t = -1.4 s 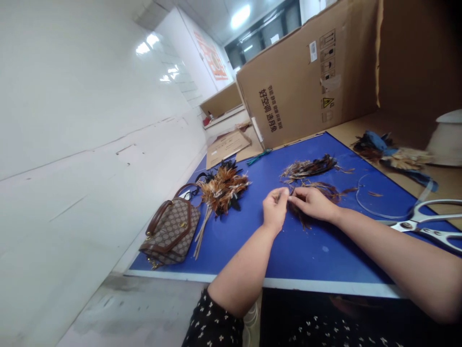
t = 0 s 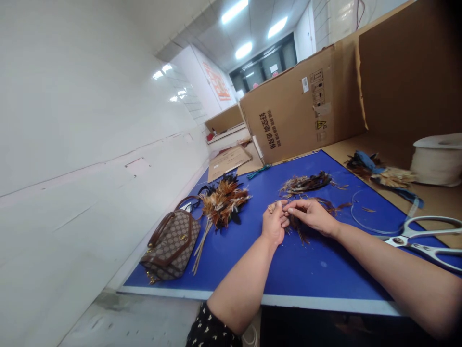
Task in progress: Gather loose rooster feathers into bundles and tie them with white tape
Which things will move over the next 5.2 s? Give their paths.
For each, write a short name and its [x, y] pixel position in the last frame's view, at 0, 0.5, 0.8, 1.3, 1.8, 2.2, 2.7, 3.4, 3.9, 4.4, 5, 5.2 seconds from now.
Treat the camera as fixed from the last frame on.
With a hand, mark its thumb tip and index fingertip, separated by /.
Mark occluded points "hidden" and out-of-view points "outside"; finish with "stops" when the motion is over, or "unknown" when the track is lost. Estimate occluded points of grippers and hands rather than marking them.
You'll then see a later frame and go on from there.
small bunch of brown feathers: [287, 216] [281, 216] [291, 217] [291, 215] [290, 217] [291, 218] [295, 226] [296, 234] [296, 229] [293, 222] [291, 226] [290, 227]
left hand: [280, 200]/[285, 203] [268, 198]/[272, 206] [291, 204]/[291, 212] [288, 204]/[290, 208] [283, 202]/[289, 203] [283, 203]/[291, 209] [295, 210]/[297, 219] [303, 220]/[304, 232] [305, 219]/[293, 223] [292, 208]/[294, 215] stops
right hand: [288, 210]/[284, 212] [304, 187]/[292, 199] [302, 188]/[287, 200] [295, 196]/[287, 207] [288, 208]/[294, 216] [287, 210]/[290, 216] [291, 210]/[288, 210] [288, 219]/[284, 214] [287, 211]/[289, 215] [292, 206]/[283, 200] [293, 207]/[281, 200] [292, 213]/[282, 208]

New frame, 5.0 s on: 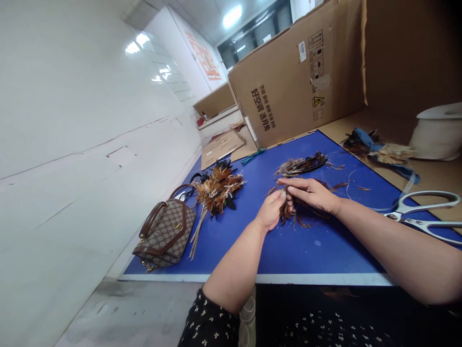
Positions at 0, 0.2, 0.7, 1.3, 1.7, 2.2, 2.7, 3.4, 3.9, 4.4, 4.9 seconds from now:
small bunch of brown feathers: [286, 208] [285, 209] [285, 208] [269, 202] [273, 203] [275, 202] [275, 203] [273, 201] [277, 210] [282, 205] [287, 199]
left hand: [287, 192]/[289, 199] [287, 192]/[288, 199] [287, 193]/[288, 195] [257, 180]/[261, 189] [263, 180]/[265, 191] [272, 184]/[268, 190] [270, 183]/[267, 189] [259, 180]/[263, 189] [269, 182]/[273, 190] [283, 189]/[285, 189] [285, 191]/[285, 190]
right hand: [289, 190]/[277, 183] [287, 196]/[277, 191] [285, 197]/[274, 191] [294, 192]/[301, 197] [293, 191]/[294, 194] [286, 199]/[287, 202] [284, 202]/[286, 205] [296, 190]/[298, 190] [295, 185]/[295, 189] [288, 193]/[282, 189] [288, 185]/[289, 189]

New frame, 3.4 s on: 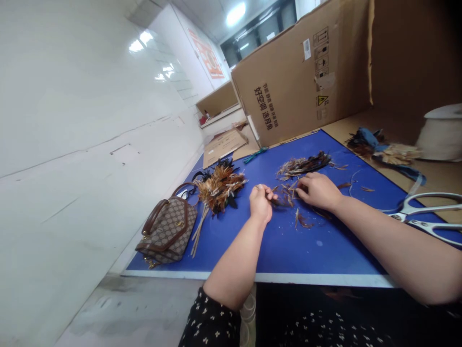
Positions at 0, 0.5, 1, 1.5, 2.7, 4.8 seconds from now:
small bunch of brown feathers: [275, 200] [278, 210] [284, 205] [289, 199] [287, 200] hidden
large white-handled scissors: [414, 216] [414, 216] [414, 216] [414, 216] [414, 216] [309, 200]
left hand: [260, 179]/[265, 189] [271, 182]/[275, 190] [285, 188]/[287, 188] [287, 190]/[287, 190] [288, 191]/[287, 199] unknown
right hand: [298, 189]/[300, 190] [297, 185]/[297, 188] [290, 193]/[284, 188] [290, 185]/[291, 189] [291, 191]/[287, 191] [302, 211]/[316, 209]

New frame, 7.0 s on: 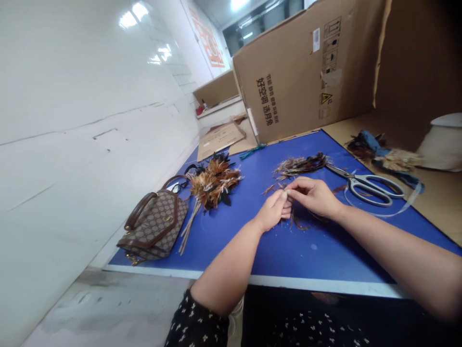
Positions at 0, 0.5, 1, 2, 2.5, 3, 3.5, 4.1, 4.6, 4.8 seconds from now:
left hand: [290, 193]/[288, 201] [284, 188]/[286, 195] [277, 185]/[277, 193] [276, 184]/[281, 191] [279, 184]/[281, 192] [276, 183]/[278, 190] [284, 188]/[286, 197] stops
right hand: [287, 190]/[286, 192] [287, 195]/[276, 187] [319, 175]/[316, 177] [288, 189]/[291, 194] [288, 185]/[289, 188] [283, 194]/[291, 190] [296, 177]/[297, 188] [291, 189]/[289, 193] [288, 192]/[287, 196] [289, 193]/[287, 196]

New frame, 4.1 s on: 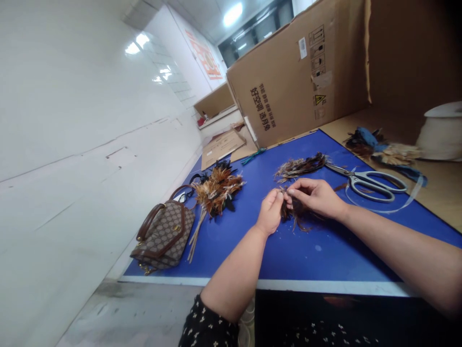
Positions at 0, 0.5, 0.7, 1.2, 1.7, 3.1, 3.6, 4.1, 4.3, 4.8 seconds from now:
left hand: [282, 192]/[286, 199] [282, 192]/[286, 199] [283, 193]/[286, 200] [284, 191]/[285, 199] [288, 193]/[288, 201] [274, 187]/[275, 194] [270, 185]/[273, 194] [285, 193]/[282, 203] [284, 191]/[283, 200] [288, 194]/[289, 202]
right hand: [288, 191]/[288, 196] [287, 194]/[287, 199] [287, 195]/[287, 198] [288, 194]/[288, 197] [288, 194]/[282, 191] [290, 212]/[282, 213] [289, 213]/[284, 215] [288, 197]/[287, 198] stops

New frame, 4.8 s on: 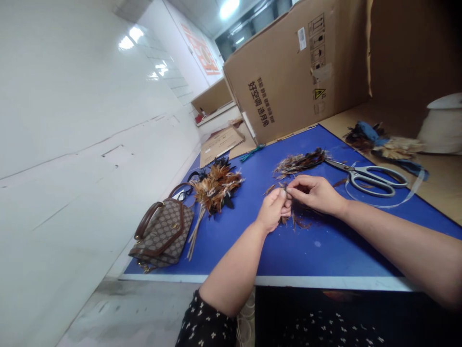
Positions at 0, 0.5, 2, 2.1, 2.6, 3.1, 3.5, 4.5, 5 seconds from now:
left hand: [287, 190]/[289, 198] [283, 188]/[285, 197] [275, 184]/[278, 192] [275, 184]/[278, 192] [286, 188]/[280, 193] [286, 190]/[282, 192] [287, 190]/[286, 192] [282, 188]/[284, 192] [286, 188]/[285, 194]
right hand: [288, 191]/[287, 193] [290, 189]/[282, 186] [293, 187]/[293, 189] [291, 191]/[290, 192] [291, 194]/[291, 195] [289, 196]/[291, 198] [287, 199]/[289, 204] [285, 203]/[294, 208] [288, 192]/[291, 193]

